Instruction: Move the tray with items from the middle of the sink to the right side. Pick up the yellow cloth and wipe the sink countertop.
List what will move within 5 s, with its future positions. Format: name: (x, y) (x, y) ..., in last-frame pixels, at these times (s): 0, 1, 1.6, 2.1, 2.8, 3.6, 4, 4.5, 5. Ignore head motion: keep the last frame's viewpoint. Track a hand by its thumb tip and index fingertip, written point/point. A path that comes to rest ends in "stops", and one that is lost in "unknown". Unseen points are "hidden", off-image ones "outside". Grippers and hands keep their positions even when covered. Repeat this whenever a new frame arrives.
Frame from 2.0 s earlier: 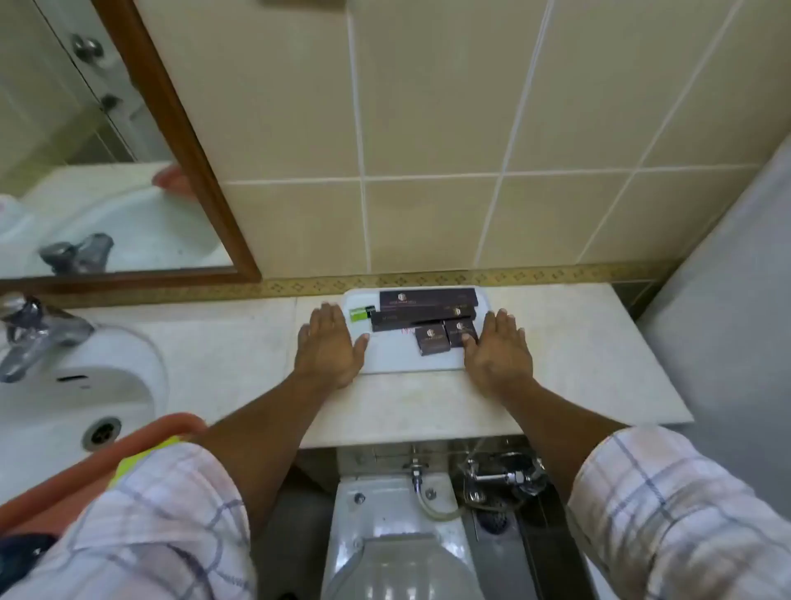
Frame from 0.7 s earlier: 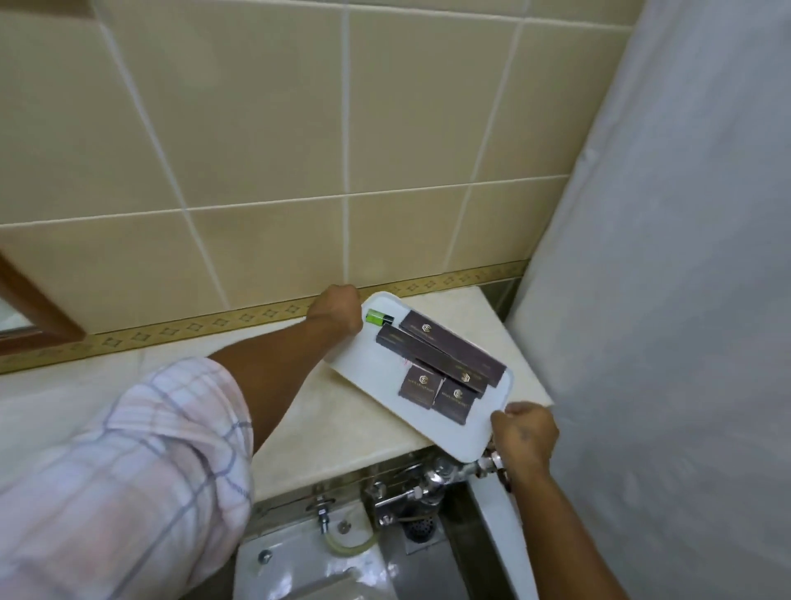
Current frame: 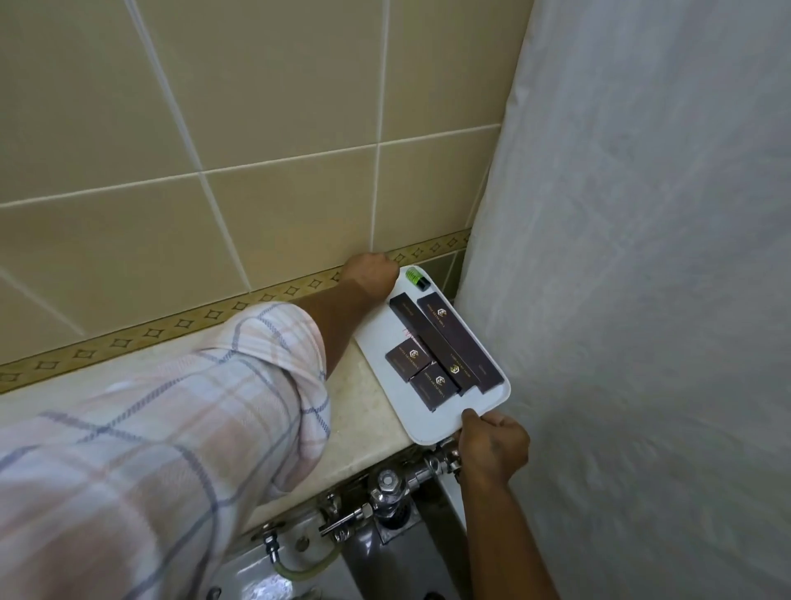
white tray with toiletries: (430, 355) hidden (382, 359) stops
yellow cloth: outside outside outside outside (111, 502) (37, 461) (24, 556) (10, 563) (307, 440)
left hand: (375, 272)/(378, 275) outside outside outside outside outside outside outside outside
right hand: (463, 414)/(469, 417) outside outside outside (39, 507)/(82, 441) outside outside outside (279, 443)/(275, 397)

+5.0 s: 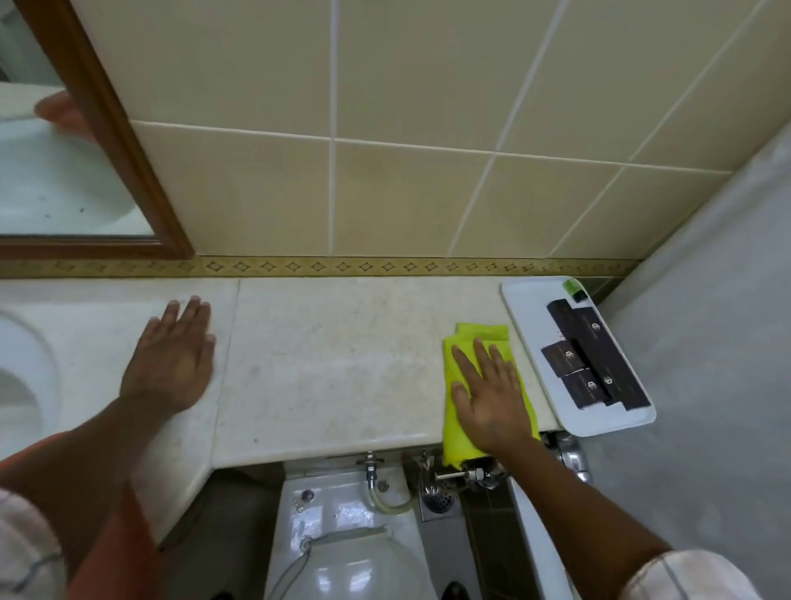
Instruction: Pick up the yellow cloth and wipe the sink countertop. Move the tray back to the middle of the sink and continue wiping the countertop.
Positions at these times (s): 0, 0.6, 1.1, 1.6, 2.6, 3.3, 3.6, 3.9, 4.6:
white tray with toiletries: (577, 354) (577, 354) (577, 354) (577, 354) (577, 354) (577, 354) (577, 354) (581, 349) (558, 362)
yellow cloth: (486, 391) (460, 332) (279, 340) (414, 391) (314, 383) (246, 331) (242, 356) (237, 318) (237, 318)
left hand: (208, 332)/(202, 305) (217, 331)/(209, 302) (206, 334)/(201, 304) (209, 334)/(201, 303) (212, 331)/(204, 303) (200, 303)/(221, 275) (233, 287)/(236, 277) (474, 269)/(479, 268) (480, 306)/(483, 301)
right hand: (457, 385)/(457, 348) (430, 313)/(438, 284) (235, 335)/(241, 297) (382, 389)/(383, 348) (265, 387)/(283, 342) (225, 390)/(210, 357) (271, 373)/(267, 330) (598, 405)/(619, 406) (647, 407)/(644, 400)

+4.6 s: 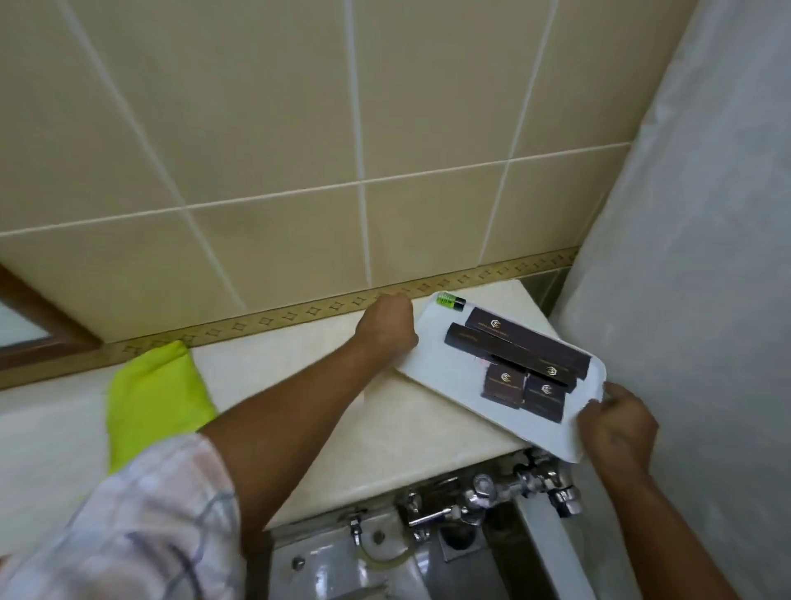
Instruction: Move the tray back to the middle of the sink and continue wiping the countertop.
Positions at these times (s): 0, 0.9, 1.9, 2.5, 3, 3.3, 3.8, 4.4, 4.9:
white tray with toiletries: (498, 375) (328, 364) (318, 368) stops
yellow cloth: (158, 402) (158, 402) (341, 435) (467, 401) (464, 337) (523, 333) (507, 408) (478, 364) (499, 411)
left hand: (402, 333)/(402, 328) (198, 373)/(192, 378) (318, 411)/(332, 399) (406, 448)/(429, 421) (397, 459)/(421, 428) (397, 463)/(421, 429) (397, 463)/(422, 431) (396, 460)/(421, 428) (482, 378)/(481, 340)
right hand: (595, 407)/(593, 398) (394, 337)/(398, 312) (330, 530)/(313, 499) (473, 404)/(472, 374) (433, 318)/(438, 297) (495, 315)/(495, 296) (475, 401)/(477, 371) (449, 366)/(452, 336) (494, 425)/(554, 436)

